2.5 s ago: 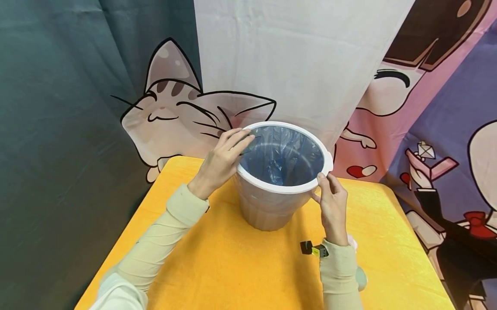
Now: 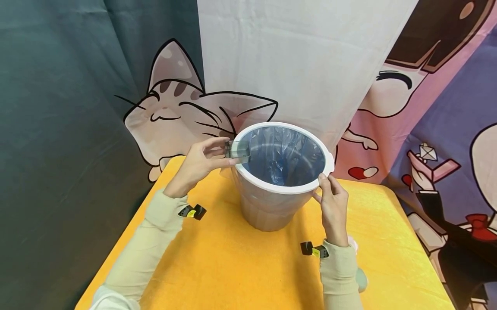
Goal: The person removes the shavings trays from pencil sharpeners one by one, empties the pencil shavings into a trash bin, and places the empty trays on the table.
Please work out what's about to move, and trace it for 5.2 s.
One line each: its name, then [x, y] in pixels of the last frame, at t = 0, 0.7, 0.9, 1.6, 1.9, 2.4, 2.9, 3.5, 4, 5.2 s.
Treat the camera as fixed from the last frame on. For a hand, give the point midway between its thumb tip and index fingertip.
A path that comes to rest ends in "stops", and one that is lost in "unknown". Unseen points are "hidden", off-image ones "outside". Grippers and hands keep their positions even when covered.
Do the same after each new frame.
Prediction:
smoky gray transparent shavings tray: [239, 152] [226, 157] [221, 160] [213, 169] [216, 175] [215, 188] [213, 197] [217, 211] [227, 225] [256, 249]
left hand: [232, 150] [220, 156] [215, 159] [207, 168] [208, 175] [208, 189] [207, 198] [211, 212] [222, 226] [251, 251]

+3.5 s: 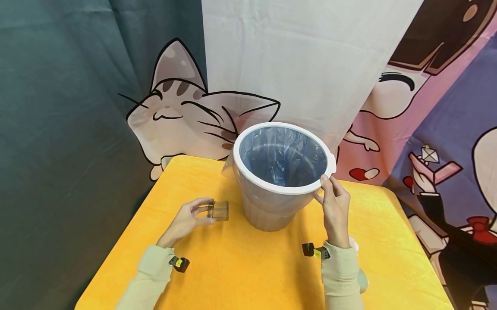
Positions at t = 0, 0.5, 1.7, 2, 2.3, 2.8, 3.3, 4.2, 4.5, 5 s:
smoky gray transparent shavings tray: [219, 210] [228, 224] [256, 249] [262, 253] [270, 258] [277, 262] [282, 265] stops
left hand: [213, 211] [223, 225] [252, 250] [259, 254] [266, 259] [274, 264] [279, 267] stops
right hand: [323, 174] [323, 174] [324, 174] [323, 174] [323, 174] [324, 174] [324, 174] [323, 173] [323, 174] [334, 193]

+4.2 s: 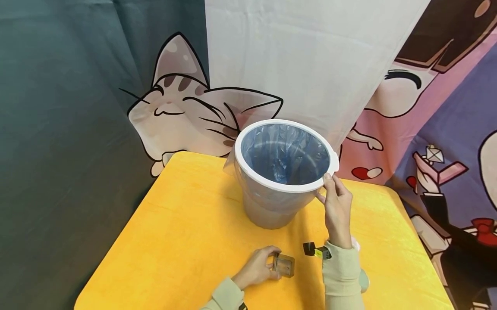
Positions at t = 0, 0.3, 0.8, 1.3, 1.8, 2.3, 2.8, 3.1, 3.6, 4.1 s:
pink-tinted transparent shavings tray: hidden hidden [328, 248] [328, 248] [328, 248] [327, 247] [323, 244] [318, 241] [311, 240] [309, 239]
pink pencil sharpener: [356, 245] [356, 245] [356, 245] [356, 245] [356, 245] [330, 245] [324, 242] [320, 240] [315, 239] [315, 238]
left hand: [282, 267] [282, 267] [282, 265] [283, 258] [295, 244] [307, 244] [313, 243] [314, 240] [316, 242] [317, 244]
right hand: [326, 172] [326, 173] [336, 192] [334, 219] [342, 235] [340, 239] [337, 236] [332, 234] [324, 232] [321, 231]

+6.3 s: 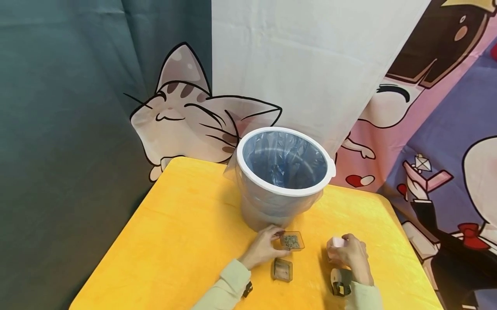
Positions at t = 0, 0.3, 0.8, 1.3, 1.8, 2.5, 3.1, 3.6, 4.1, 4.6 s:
pink-tinted transparent shavings tray: [292, 240] [289, 241] [284, 241] [275, 241] [265, 238] [250, 238] [241, 233] [238, 233] [233, 231] [227, 227]
pink pencil sharpener: [336, 246] [335, 248] [335, 248] [352, 250] stops
left hand: [288, 243] [285, 243] [280, 243] [271, 244] [260, 239] [243, 239] [235, 235] [232, 235] [226, 233] [221, 230]
right hand: [338, 245] [336, 246] [336, 245] [335, 236] [339, 222] [335, 202] [331, 183] [326, 177] stops

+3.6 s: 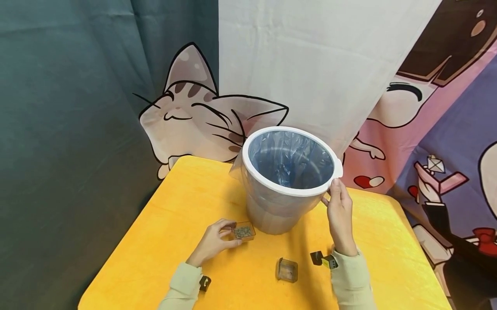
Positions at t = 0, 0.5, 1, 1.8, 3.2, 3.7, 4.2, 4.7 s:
pink-tinted transparent shavings tray: [243, 232] [237, 230] [232, 226] [218, 213] [211, 192] [215, 184] [218, 174] [220, 168]
left hand: [237, 234] [231, 232] [226, 228] [211, 217] [204, 195] [206, 187] [210, 176] [211, 171]

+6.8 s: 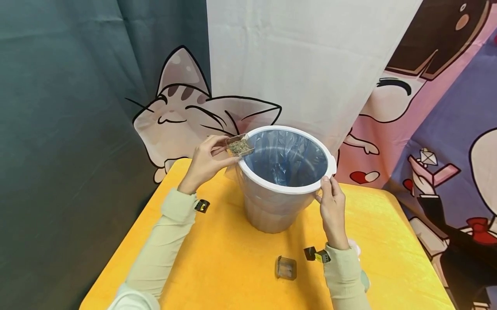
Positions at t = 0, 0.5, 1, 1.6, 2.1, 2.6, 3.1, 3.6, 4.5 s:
pink-tinted transparent shavings tray: [240, 146] [247, 145] [250, 147] [252, 146] [254, 147] [256, 146] [261, 150] [261, 143] [258, 143]
left hand: [233, 149] [242, 148] [246, 148] [249, 149] [251, 149] [255, 146] [262, 149] [261, 147] [256, 144]

